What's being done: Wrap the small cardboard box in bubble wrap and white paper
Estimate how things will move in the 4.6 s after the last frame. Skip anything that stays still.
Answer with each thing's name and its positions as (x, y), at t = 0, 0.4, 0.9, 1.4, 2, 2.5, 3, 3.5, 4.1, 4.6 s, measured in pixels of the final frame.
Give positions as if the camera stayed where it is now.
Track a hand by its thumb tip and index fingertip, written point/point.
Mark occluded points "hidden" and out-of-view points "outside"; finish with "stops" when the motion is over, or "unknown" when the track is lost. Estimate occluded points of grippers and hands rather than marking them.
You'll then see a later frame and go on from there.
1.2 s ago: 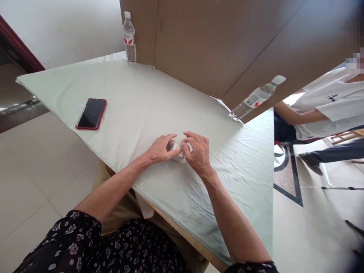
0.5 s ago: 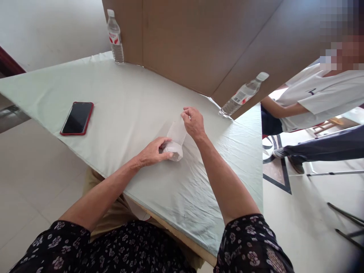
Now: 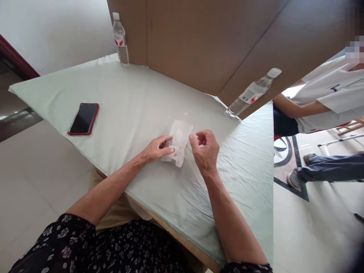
small cardboard box with red logo: (173, 154) (175, 154) (175, 153) (175, 153) (175, 153) (175, 153) (189, 148) (221, 150) (217, 151) (217, 151)
white translucent wrapping sheet: (178, 142) (180, 142) (180, 144) (180, 144) (178, 144) (177, 153) (172, 151) (174, 148) stops
left hand: (174, 149)/(173, 137) (177, 153)/(174, 139) (161, 140)/(159, 143) (155, 140)/(159, 134) (164, 138)/(165, 145) (164, 151)/(159, 151) (164, 160)/(164, 144) (164, 157)/(164, 142) (165, 153)/(167, 145) (163, 163)/(168, 146)
right hand: (192, 135)/(195, 136) (185, 145)/(184, 150) (196, 144)/(199, 152) (198, 146)/(198, 144) (183, 157)/(178, 151) (176, 173)/(173, 175) (187, 152)/(189, 140) (211, 148)/(220, 136) (172, 166)/(179, 147) (206, 150)/(213, 140)

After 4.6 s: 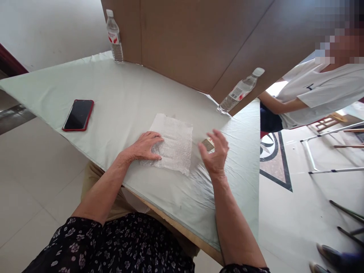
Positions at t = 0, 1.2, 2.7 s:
small cardboard box with red logo: (209, 144) (170, 143) (171, 141)
left hand: (159, 157)/(164, 141) (159, 157)/(165, 137) (160, 140)/(163, 129)
right hand: (199, 144)/(205, 134) (170, 149)/(172, 134) (179, 146)/(182, 134)

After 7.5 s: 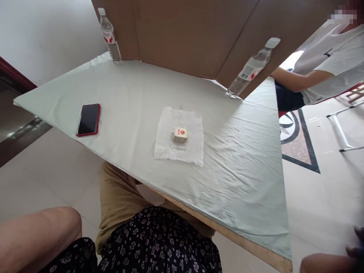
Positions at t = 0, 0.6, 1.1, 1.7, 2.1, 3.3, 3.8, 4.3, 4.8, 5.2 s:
white translucent wrapping sheet: (180, 136) (180, 136) (180, 136) (180, 136) (180, 136) (183, 125) (187, 132) (187, 129) (182, 130) (183, 128)

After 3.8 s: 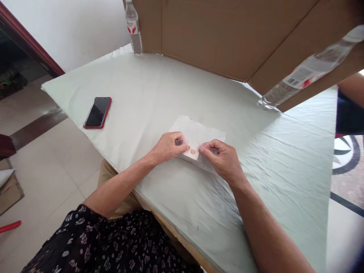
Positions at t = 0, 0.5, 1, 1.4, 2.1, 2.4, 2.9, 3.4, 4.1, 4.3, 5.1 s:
white translucent wrapping sheet: (196, 143) (196, 140) (191, 140) (193, 138) (200, 140) (202, 142) (205, 148) (204, 147) (202, 140) (198, 139) (199, 143)
left hand: (189, 147)/(184, 147) (187, 147)/(184, 145) (170, 143)/(163, 135) (177, 145)/(171, 143) (184, 144)/(183, 142) (184, 149)/(192, 147) (190, 155)/(193, 154) (190, 156)/(194, 155) (193, 156)/(196, 154) (192, 158)/(198, 140) (194, 156)/(194, 150)
right hand: (201, 147)/(203, 151) (192, 158)/(188, 153) (185, 155)/(183, 150) (185, 155)/(183, 151) (185, 159)/(184, 153) (194, 160)/(191, 155) (215, 160)/(223, 151) (213, 158)/(224, 151) (196, 150)/(210, 133) (195, 155)/(206, 134) (212, 147)/(212, 140)

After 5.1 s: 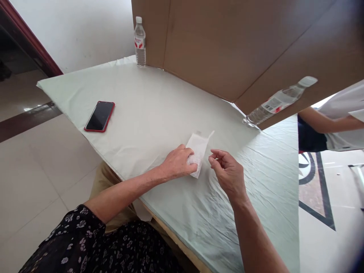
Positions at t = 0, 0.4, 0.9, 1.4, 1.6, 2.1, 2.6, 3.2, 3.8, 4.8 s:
small cardboard box with red logo: hidden hidden hidden hidden hidden (187, 170) (193, 164) (192, 163) (193, 166) (193, 165)
white translucent wrapping sheet: (197, 152) (197, 152) (198, 152) (200, 151) (199, 158) (188, 171) (195, 160) (194, 155) (194, 158) (194, 159)
left hand: (193, 165)/(193, 159) (193, 164)/(201, 155) (193, 165)/(197, 161) (193, 164)/(196, 159) (193, 162)/(192, 150) (184, 172)/(196, 159) (192, 155)/(188, 158) (193, 161)/(190, 141) (193, 167)/(193, 141) (192, 164)/(195, 140)
right hand: (210, 157)/(209, 151) (200, 153)/(194, 153) (198, 142)/(203, 140) (199, 144)/(199, 146) (198, 155)/(196, 156) (192, 176)/(188, 163) (200, 157)/(194, 151) (196, 158)/(203, 145) (197, 159)/(190, 156) (203, 151)/(203, 143)

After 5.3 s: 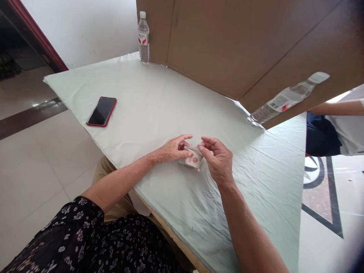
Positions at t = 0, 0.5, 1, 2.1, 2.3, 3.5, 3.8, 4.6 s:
small cardboard box with red logo: (193, 160) (189, 155) (189, 155) (190, 155) (190, 155) (187, 153) (186, 151) (180, 164)
white translucent wrapping sheet: (193, 156) (190, 153) (189, 153) (190, 155) (190, 155) (187, 153) (186, 151) (189, 154)
left hand: (192, 154)/(193, 136) (191, 149)/(193, 138) (190, 148)/(193, 139) (180, 159)/(189, 133) (181, 160)/(192, 135) (183, 158)/(189, 133) (183, 159)/(193, 135) (190, 154)/(196, 138)
right hand: (199, 146)/(200, 138) (197, 156)/(191, 152) (192, 162)/(191, 150) (189, 164)/(203, 144) (190, 164)/(203, 144) (193, 155)/(193, 150) (192, 148)/(189, 150) (213, 121)/(209, 125)

